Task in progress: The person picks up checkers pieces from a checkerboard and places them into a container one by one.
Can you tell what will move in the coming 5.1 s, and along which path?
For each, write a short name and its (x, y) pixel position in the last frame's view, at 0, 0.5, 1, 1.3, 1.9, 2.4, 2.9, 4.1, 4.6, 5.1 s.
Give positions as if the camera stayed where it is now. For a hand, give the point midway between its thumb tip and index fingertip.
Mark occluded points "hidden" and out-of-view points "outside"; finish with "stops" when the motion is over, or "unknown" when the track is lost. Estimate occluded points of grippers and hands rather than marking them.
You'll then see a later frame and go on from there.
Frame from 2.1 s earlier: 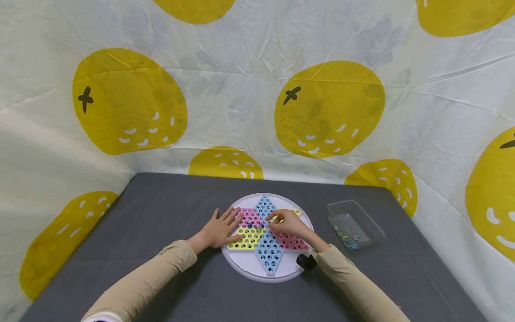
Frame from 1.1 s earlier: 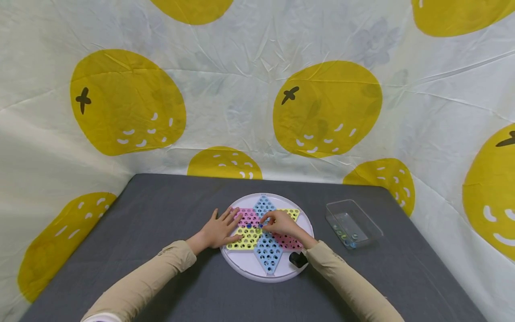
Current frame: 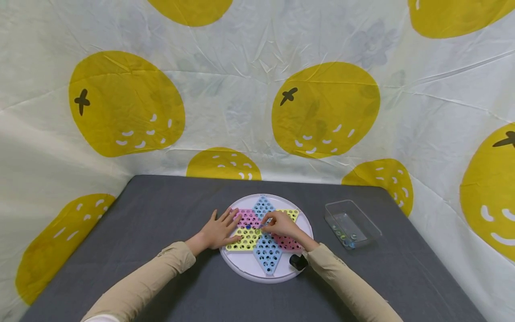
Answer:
clear glass marble: (260, 227) (267, 227) (282, 227) (295, 227) (324, 224) (343, 219) (352, 218) hidden hidden hidden
right hand: (267, 229) (273, 232) (287, 231) (301, 230) (330, 227) (348, 221) (358, 219) (357, 219) (349, 219) (336, 219)

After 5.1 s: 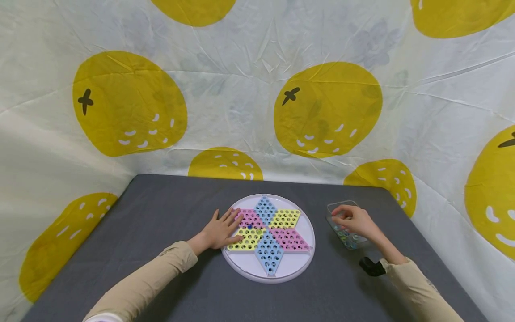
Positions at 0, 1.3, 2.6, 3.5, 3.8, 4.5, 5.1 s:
green glass marble: (256, 226) (256, 226) (256, 226) (256, 227) (256, 227) (258, 228) (269, 229)
right hand: (338, 219) (299, 222) (265, 229) (262, 234) (262, 233) (263, 233) (274, 232)

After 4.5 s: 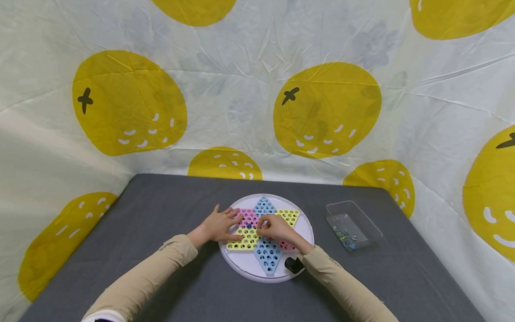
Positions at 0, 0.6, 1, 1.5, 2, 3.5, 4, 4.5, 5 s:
green glass marble: (257, 228) (268, 229) (278, 228) (292, 229) (304, 229) (352, 222) (353, 221) hidden hidden
right hand: (263, 233) (274, 232) (284, 232) (298, 232) (311, 234) (358, 223) (359, 222) (359, 222) (354, 221)

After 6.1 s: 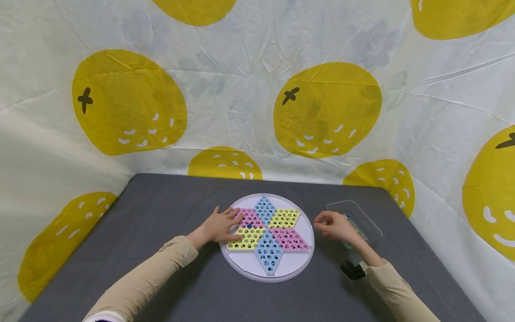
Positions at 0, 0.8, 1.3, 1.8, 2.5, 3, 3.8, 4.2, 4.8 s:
dark blue marble: (249, 225) (249, 225) (249, 225) (249, 225) (249, 225) (249, 225) (252, 226) (259, 226) (271, 226)
right hand: (321, 227) (289, 226) (274, 226) (262, 227) (253, 228) (253, 228) (256, 229) (264, 231) (278, 229)

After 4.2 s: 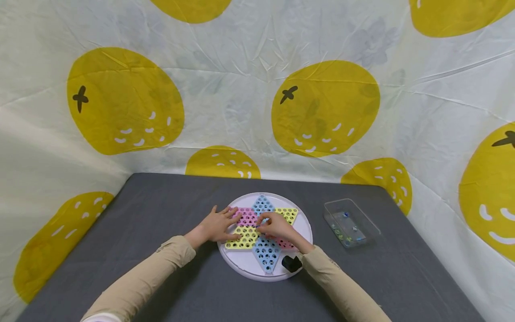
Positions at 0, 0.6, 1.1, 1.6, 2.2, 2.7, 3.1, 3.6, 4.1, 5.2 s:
dark blue marble: (257, 225) (270, 226) (287, 225) (305, 224) (332, 223) (351, 217) (357, 216) (360, 216) (355, 229) hidden
right hand: (262, 230) (277, 228) (292, 229) (310, 227) (337, 227) (356, 220) (361, 218) (364, 218) (365, 219) (349, 223)

